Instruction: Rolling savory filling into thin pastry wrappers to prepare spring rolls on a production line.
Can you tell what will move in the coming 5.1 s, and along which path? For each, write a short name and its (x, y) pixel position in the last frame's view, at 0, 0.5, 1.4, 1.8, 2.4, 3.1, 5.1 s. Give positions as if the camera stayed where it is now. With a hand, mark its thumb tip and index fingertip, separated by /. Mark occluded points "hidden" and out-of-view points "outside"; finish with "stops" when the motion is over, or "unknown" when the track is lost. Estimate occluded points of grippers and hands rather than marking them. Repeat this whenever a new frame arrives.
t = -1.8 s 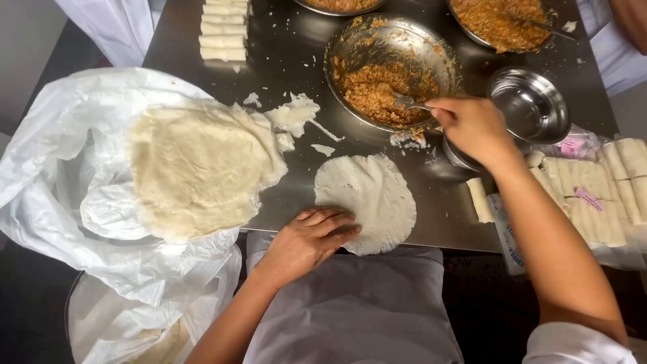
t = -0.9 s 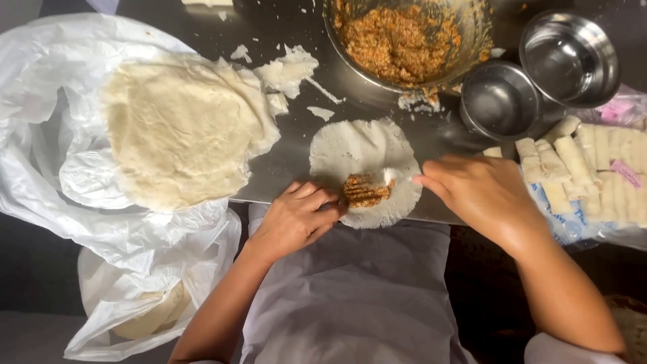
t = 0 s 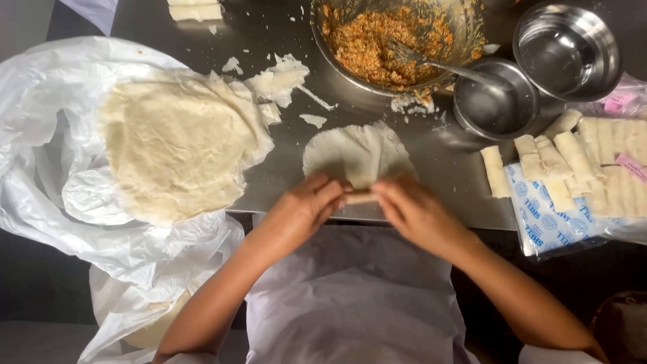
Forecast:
round spring roll wrapper: (359, 170) (347, 164) (362, 177) (359, 181) (361, 172) (363, 162) hidden
left hand: (345, 204)/(345, 201) (346, 192)/(351, 187) (361, 214)/(362, 199) (366, 218)/(366, 203) (352, 179)/(357, 177) (350, 170)/(353, 168) (199, 141)/(193, 129)
right hand: (381, 203)/(374, 190) (365, 196)/(357, 190) (466, 127)/(490, 140) (357, 172)/(348, 134) (378, 178)/(366, 174) (370, 179)/(373, 170) unknown

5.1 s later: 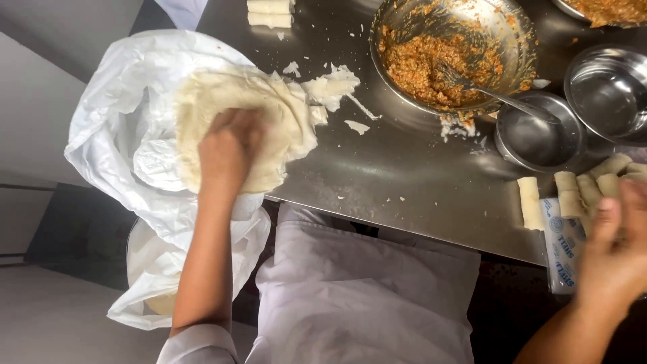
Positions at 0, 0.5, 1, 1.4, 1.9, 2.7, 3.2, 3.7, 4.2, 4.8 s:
metal fork: (497, 95) (497, 95) (497, 95) (497, 95) (515, 38) (448, 171) (441, 170) (474, 89) (504, 93) (504, 93)
ragged spring roll wrapper: (246, 126) (261, 129) (414, 135) (393, 171) (385, 173) (385, 173) (385, 173) (396, 158) (392, 168) (392, 164)
left hand: (257, 129)/(254, 118) (244, 122)/(252, 113) (358, 132)/(377, 128) (356, 220)/(378, 201) (366, 218)/(381, 208) (342, 219)/(346, 217) (342, 217)/(341, 218) (356, 152)/(352, 155) (371, 203)/(385, 195) (354, 193)/(366, 172)

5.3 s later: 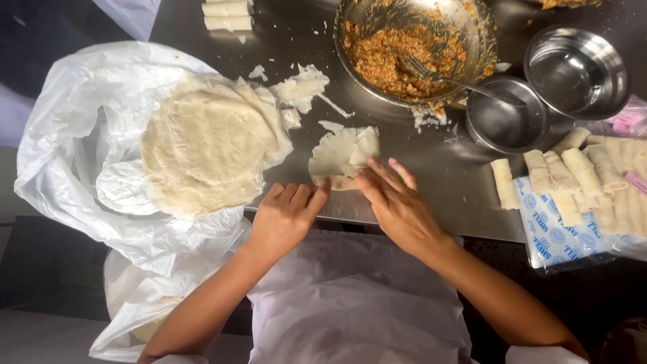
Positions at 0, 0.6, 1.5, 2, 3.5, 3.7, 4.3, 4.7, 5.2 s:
ragged spring roll wrapper: (345, 162) (360, 159) (359, 159) (359, 152) (361, 131) (358, 127) (374, 198) (561, 167) (608, 164)
left hand: (318, 190)/(322, 187) (360, 188)/(368, 174) (358, 187)/(364, 179) (354, 175)/(353, 172) (347, 136)/(348, 139) (345, 128)/(347, 130) (377, 206)/(372, 193) (414, 218)/(415, 196) (445, 241)/(480, 220)
right hand: (374, 193)/(356, 175) (433, 144)/(451, 124) (377, 183)/(368, 136) (373, 174)/(363, 165) (366, 139)/(368, 131) (363, 136)/(365, 123) (392, 209)/(379, 187) (565, 191)/(567, 178) (527, 192)/(518, 176)

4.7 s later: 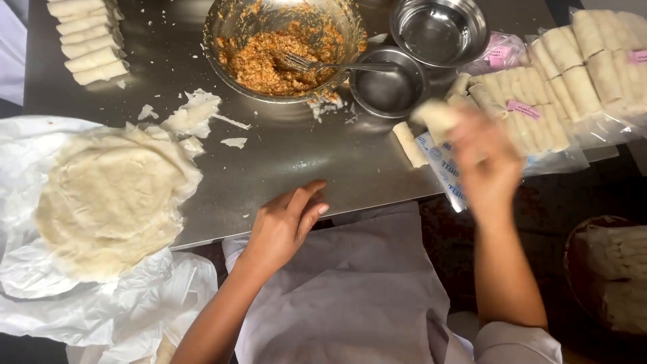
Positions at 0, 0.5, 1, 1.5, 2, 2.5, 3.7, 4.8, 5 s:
metal fork: (341, 66) (341, 66) (341, 66) (341, 66) (341, 66) (341, 66) (341, 66) (312, 46) (316, 59)
ragged spring roll wrapper: (439, 119) (482, 102) stops
torn spring roll wrapper: hidden hidden hidden hidden (106, 197) (283, 195) (290, 182) (286, 179) (286, 179)
left hand: (325, 208)/(323, 187) (333, 223)/(354, 194) (304, 236)/(316, 206) (269, 215)/(281, 197) (82, 194)/(92, 183) (227, 179)/(241, 180) (276, 234)/(278, 238) (266, 225)/(270, 231) (268, 227)/(270, 230)
right hand: (444, 140)/(440, 129) (401, 153)/(391, 142) (356, 165)/(346, 163) (360, 188)/(350, 185) (262, 230)/(247, 223) (323, 181)/(318, 164) (317, 180)/(309, 160) (338, 53)/(325, 43) (318, 66)/(318, 67)

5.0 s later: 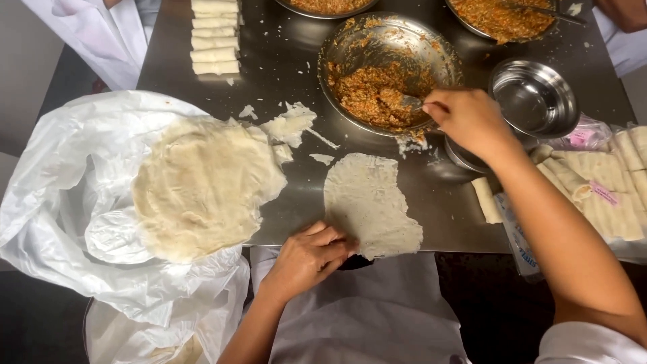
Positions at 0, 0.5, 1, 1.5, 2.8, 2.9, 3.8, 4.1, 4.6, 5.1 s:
metal fork: (427, 105) (443, 203) (440, 110) (440, 99) stops
torn spring roll wrapper: (370, 205) (370, 205) (370, 205) (370, 180) (368, 180) (369, 180) (369, 208) (368, 205) (364, 208) (371, 206)
left hand: (346, 249)/(348, 253) (346, 248)/(346, 254) (347, 253)/(347, 255) (371, 208)/(367, 189) (365, 208)/(367, 200) (367, 210)/(371, 200) (363, 228)/(361, 225) (355, 225)/(366, 212) stops
right hand: (425, 111)/(421, 111) (419, 206)/(442, 216) (432, 116)/(439, 121) (380, 212)/(373, 188) (382, 211)/(368, 200) (381, 213)/(369, 202) (383, 230)/(373, 214) (393, 212)/(388, 199) (374, 221)/(353, 185) (391, 213)/(379, 184)

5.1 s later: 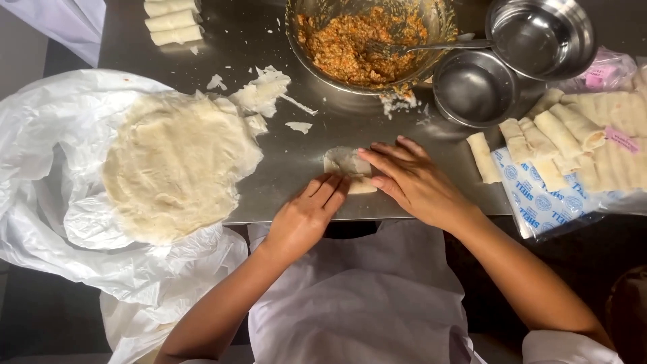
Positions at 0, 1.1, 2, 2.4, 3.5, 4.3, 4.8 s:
torn spring roll wrapper: (350, 174) (349, 164) (372, 202) (499, 145) (491, 153) stops
thin spring roll wrapper: hidden hidden hidden hidden (169, 164) (135, 166) (294, 156)
left hand: (333, 196)/(346, 185) (337, 171)/(335, 171) (354, 209)/(345, 202) (321, 193)/(317, 194) (234, 153)/(229, 154) (83, 160)/(82, 150) (199, 134)/(218, 136)
right hand: (374, 180)/(359, 149) (358, 172)/(353, 160) (371, 193)/(352, 171) (497, 160)/(504, 140) (433, 183)/(430, 166) (379, 200)/(372, 170) (362, 149)/(355, 141)

